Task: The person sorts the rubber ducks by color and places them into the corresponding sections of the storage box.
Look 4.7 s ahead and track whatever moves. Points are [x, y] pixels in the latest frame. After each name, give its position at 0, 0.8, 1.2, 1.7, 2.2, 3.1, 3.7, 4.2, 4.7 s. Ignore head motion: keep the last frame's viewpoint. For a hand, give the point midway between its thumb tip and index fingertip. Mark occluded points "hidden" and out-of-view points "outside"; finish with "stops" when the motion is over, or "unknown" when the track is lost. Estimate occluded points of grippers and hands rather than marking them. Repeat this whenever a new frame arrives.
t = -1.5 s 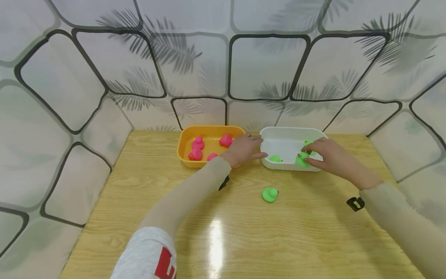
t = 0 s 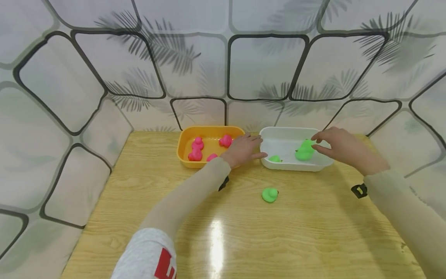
green rubber duck: [270, 195] [270, 195] [270, 195] [270, 195] [270, 195] [270, 195] [272, 198] [282, 198] [292, 193]
right hand: [312, 146] [290, 170] [283, 178] [278, 189] [274, 193] [272, 195] [275, 197] [284, 198] [295, 193]

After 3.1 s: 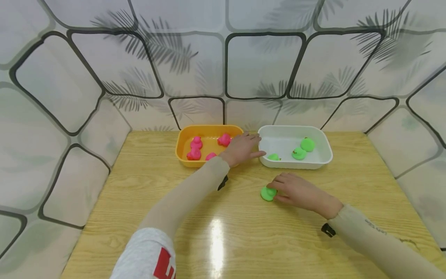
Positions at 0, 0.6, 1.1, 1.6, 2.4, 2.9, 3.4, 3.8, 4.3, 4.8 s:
green rubber duck: [268, 193] [271, 196] [280, 196] [291, 191] [301, 174] [306, 157] [304, 144] [297, 144] [287, 156] [287, 156]
right hand: [271, 193] [273, 195] [283, 196] [293, 191] [305, 176] [309, 159] [306, 144] [299, 146] [297, 153] [302, 159]

